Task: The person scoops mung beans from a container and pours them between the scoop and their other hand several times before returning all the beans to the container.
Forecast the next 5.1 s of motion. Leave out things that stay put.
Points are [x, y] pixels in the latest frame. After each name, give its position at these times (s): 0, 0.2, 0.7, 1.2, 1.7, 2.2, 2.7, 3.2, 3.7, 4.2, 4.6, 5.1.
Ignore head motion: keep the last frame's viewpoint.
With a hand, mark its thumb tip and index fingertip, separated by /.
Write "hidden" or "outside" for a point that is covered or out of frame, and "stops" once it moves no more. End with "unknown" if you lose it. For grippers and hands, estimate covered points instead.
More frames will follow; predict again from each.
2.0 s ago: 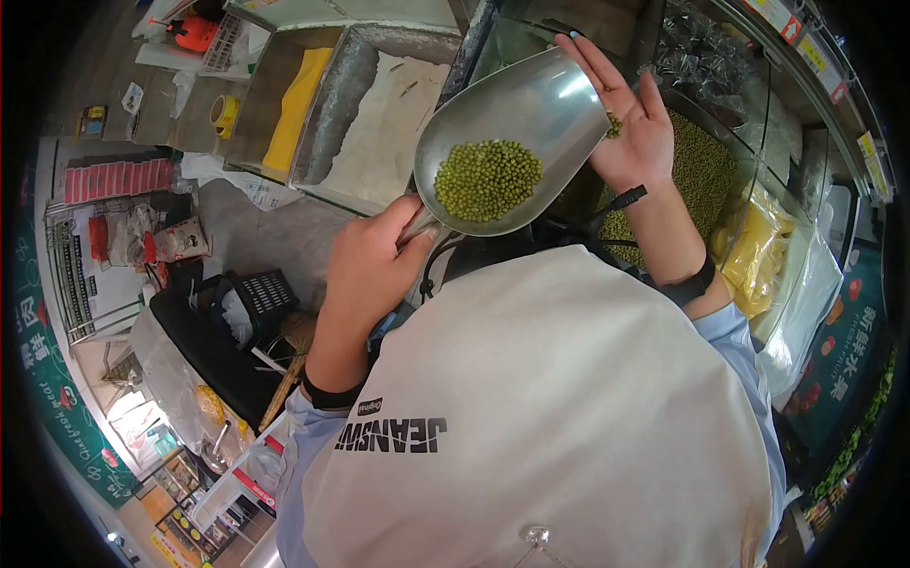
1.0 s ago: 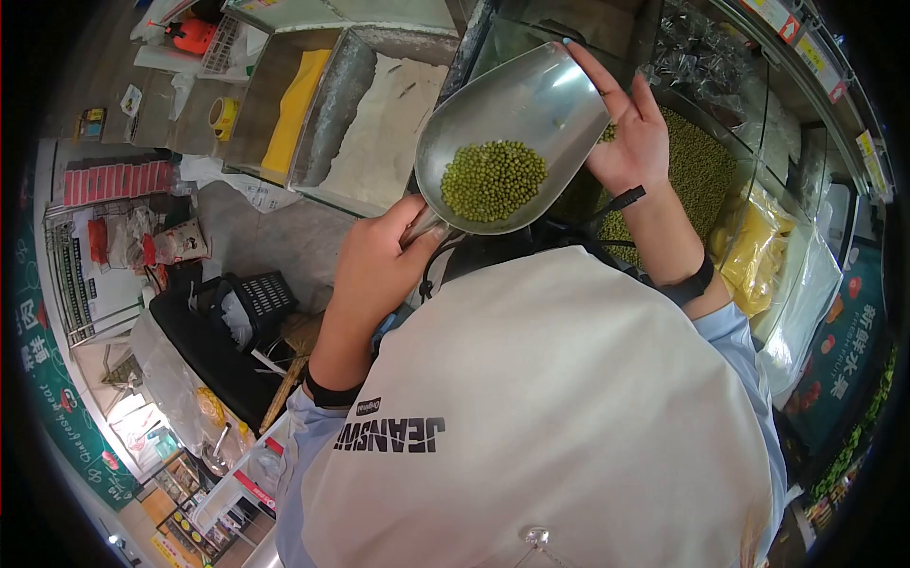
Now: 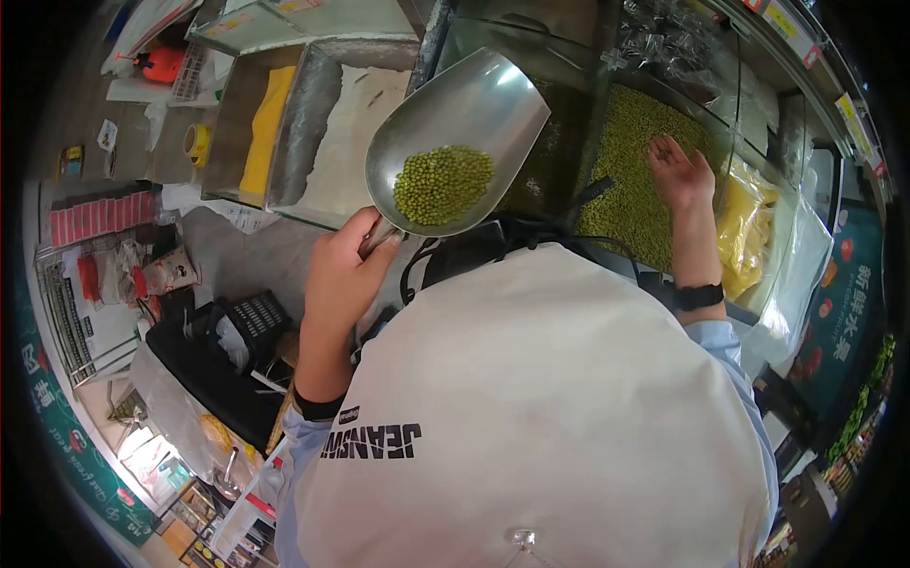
metal scoop: [452, 143] [454, 143] [441, 141] [444, 134] [446, 131] [450, 128] [446, 104] [450, 88] [480, 84] [471, 106] [471, 98] [409, 76]
small pile of green mung beans: [442, 185] [444, 184] [428, 170] [441, 166] [439, 160] [457, 155] [469, 129] [466, 109] [475, 109] [462, 127] [470, 126] [429, 104]
left hand: [394, 240]/[384, 218] [395, 238]/[385, 214] [379, 225]/[369, 200] [371, 216]/[363, 189] [372, 209]/[364, 182] [370, 202]/[365, 174] [388, 189]/[386, 168] [408, 182]/[398, 161] [418, 170]/[411, 139] [396, 171]/[392, 143] [392, 165]/[390, 135] [374, 169]/[366, 152]
right hand: [694, 152]/[662, 136] [702, 156]/[671, 141] [658, 97]/[630, 87] [545, 83]/[502, 94] [542, 89]/[504, 96] [531, 97]/[503, 108] [545, 95]/[502, 103] [547, 93]/[506, 100] [533, 90]/[498, 85] [528, 102]/[494, 98] [528, 101]/[492, 97] [551, 79]/[501, 73]

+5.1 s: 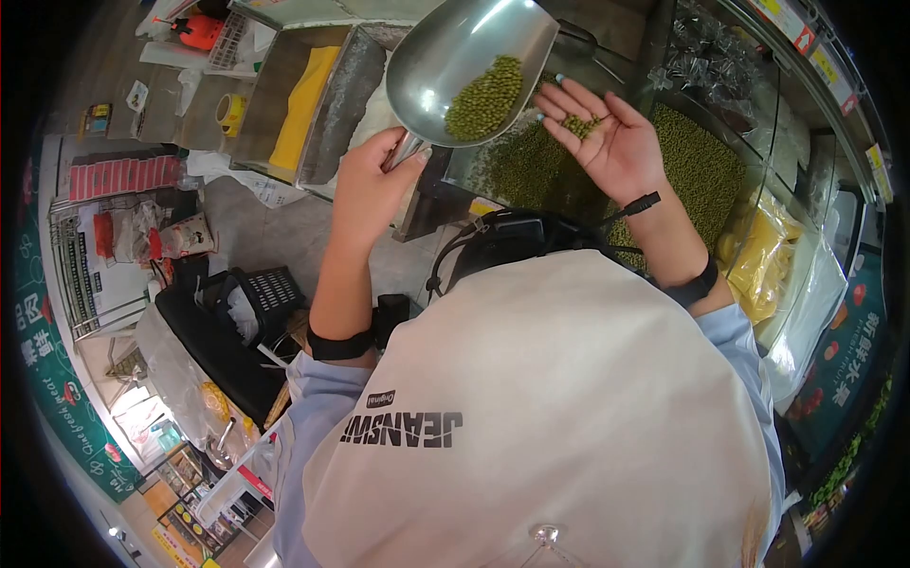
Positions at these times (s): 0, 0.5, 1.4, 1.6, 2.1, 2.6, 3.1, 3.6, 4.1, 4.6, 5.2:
metal scoop: [468, 71] [472, 91] [487, 105] [488, 107] [496, 112] [510, 113] [512, 132] [513, 123] [512, 114] [498, 128] [515, 147]
small pile of green mung beans: [485, 101] [482, 125] [495, 140] [494, 142] [500, 147] [506, 147] [497, 160] [538, 145] [552, 131] [500, 162] [508, 178]
left hand: [422, 159]/[415, 141] [427, 180]/[421, 162] [441, 187]/[436, 174] [440, 189]/[434, 175] [447, 192]/[442, 173] [447, 191]/[441, 170] [409, 166]/[409, 139] [407, 164]/[405, 142] [433, 196]/[433, 167] [428, 217]/[423, 191] [430, 233]/[426, 204]
right hand: [606, 93]/[557, 80] [665, 95]/[619, 71] [705, 112]/[690, 53] [715, 106]/[684, 46] [732, 179]/[710, 143] [726, 166]/[700, 157] [615, 98]/[575, 92] [618, 101]/[581, 90] [662, 86]/[620, 49] [684, 83]/[623, 39] [693, 83]/[617, 37]

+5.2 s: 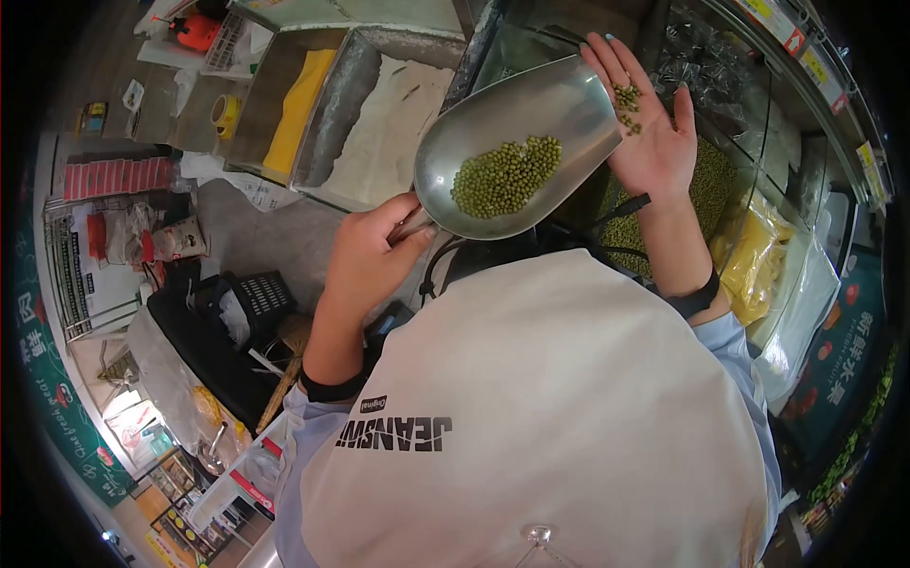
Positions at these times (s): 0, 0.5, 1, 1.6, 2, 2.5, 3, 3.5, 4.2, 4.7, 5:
metal scoop: [510, 148] [505, 149] [503, 135] [510, 142] [509, 141] [495, 134] [501, 130] [502, 148] [505, 147] stops
right hand: [685, 85]/[611, 41] [677, 87]/[603, 47] [671, 82]/[593, 49] [647, 87]/[578, 62] [646, 87]/[581, 63] [647, 88]/[580, 61] [647, 87]/[583, 62] [670, 85]/[604, 48] [660, 91]/[638, 50] [669, 86]/[643, 44] [674, 98]/[652, 45]

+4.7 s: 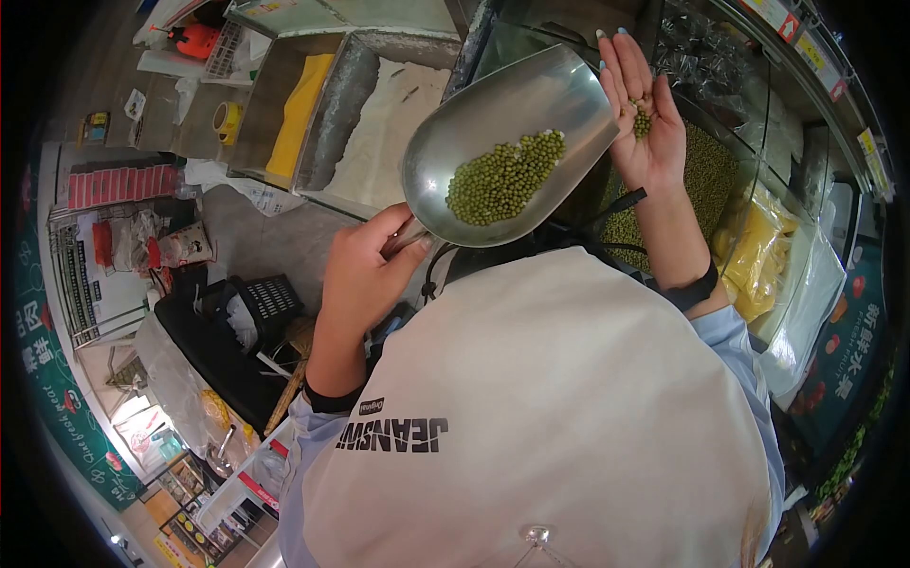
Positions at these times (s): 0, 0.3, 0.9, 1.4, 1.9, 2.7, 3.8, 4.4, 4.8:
metal scoop: [503, 146] [503, 145] [503, 145] [502, 146] [500, 145] [524, 142] [510, 141] [513, 146] [510, 138]
left hand: [423, 243]/[418, 211] [422, 243]/[419, 211] [423, 243]/[420, 211] [422, 244]/[418, 210] [421, 242]/[416, 210] [426, 213]/[425, 180] [420, 224]/[415, 190] [422, 226]/[424, 187] [423, 229]/[420, 198]
right hand: [661, 78]/[633, 35] [667, 89]/[642, 36] [674, 99]/[655, 44] [681, 107]/[661, 41] [678, 96]/[645, 32] [653, 87]/[596, 43] [645, 83]/[589, 42] [633, 90]/[578, 53] [646, 83]/[593, 43]

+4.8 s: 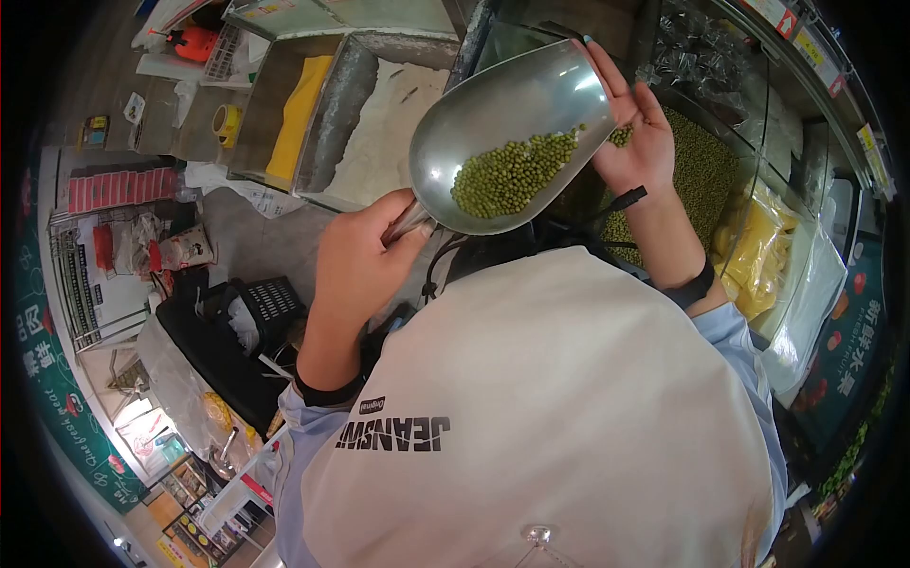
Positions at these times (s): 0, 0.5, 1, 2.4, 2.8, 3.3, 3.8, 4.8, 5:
metal scoop: [508, 138] [512, 145] [516, 144] [488, 123] [503, 123] [509, 135] [504, 136] [473, 100] [469, 106]
small pile of green mung beans: [509, 175] [508, 172] [511, 168] [500, 163] [511, 163] [501, 167] [502, 165] [505, 122] [455, 161]
left hand: [422, 230]/[418, 199] [423, 226]/[421, 191] [426, 224]/[428, 187] [425, 224]/[422, 196] [435, 219]/[429, 195] [414, 209]/[411, 182] [406, 197]/[402, 165] [412, 209]/[409, 183] [412, 213]/[408, 187]
right hand: [643, 81]/[590, 42] [639, 79]/[579, 44] [625, 83]/[572, 55] [724, 162]/[698, 136] [739, 179]/[710, 161] [664, 96]/[619, 83] [590, 85]/[550, 82] [643, 76]/[646, 84] [644, 74]/[641, 75]

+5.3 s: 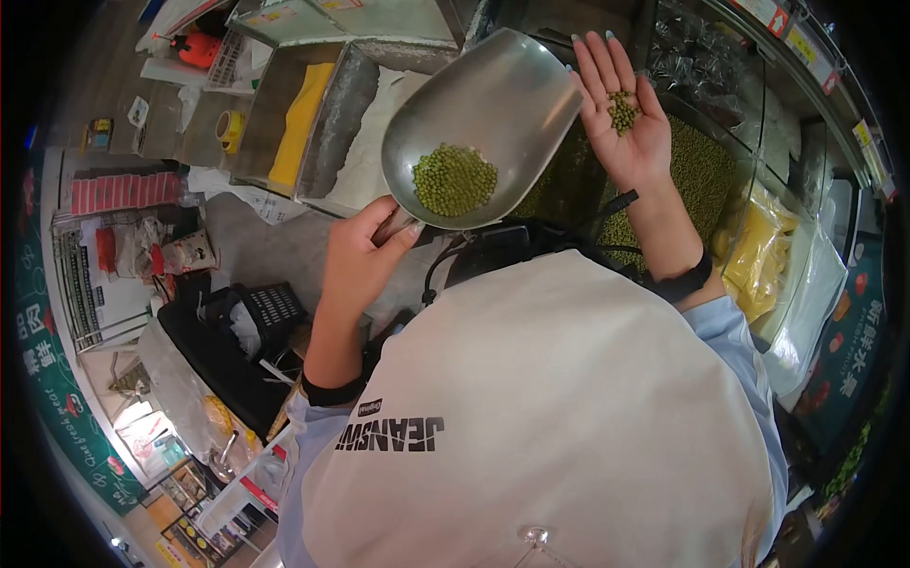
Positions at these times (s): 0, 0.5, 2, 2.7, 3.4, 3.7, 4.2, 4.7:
metal scoop: [476, 131] [483, 135] [487, 149] stops
right hand: [643, 74]/[608, 36] [642, 76]/[599, 37] [631, 78]/[578, 45] [613, 93]/[591, 51] [637, 80]/[584, 52] [638, 79]/[583, 46] [640, 77]/[579, 46] [640, 78]/[573, 47]

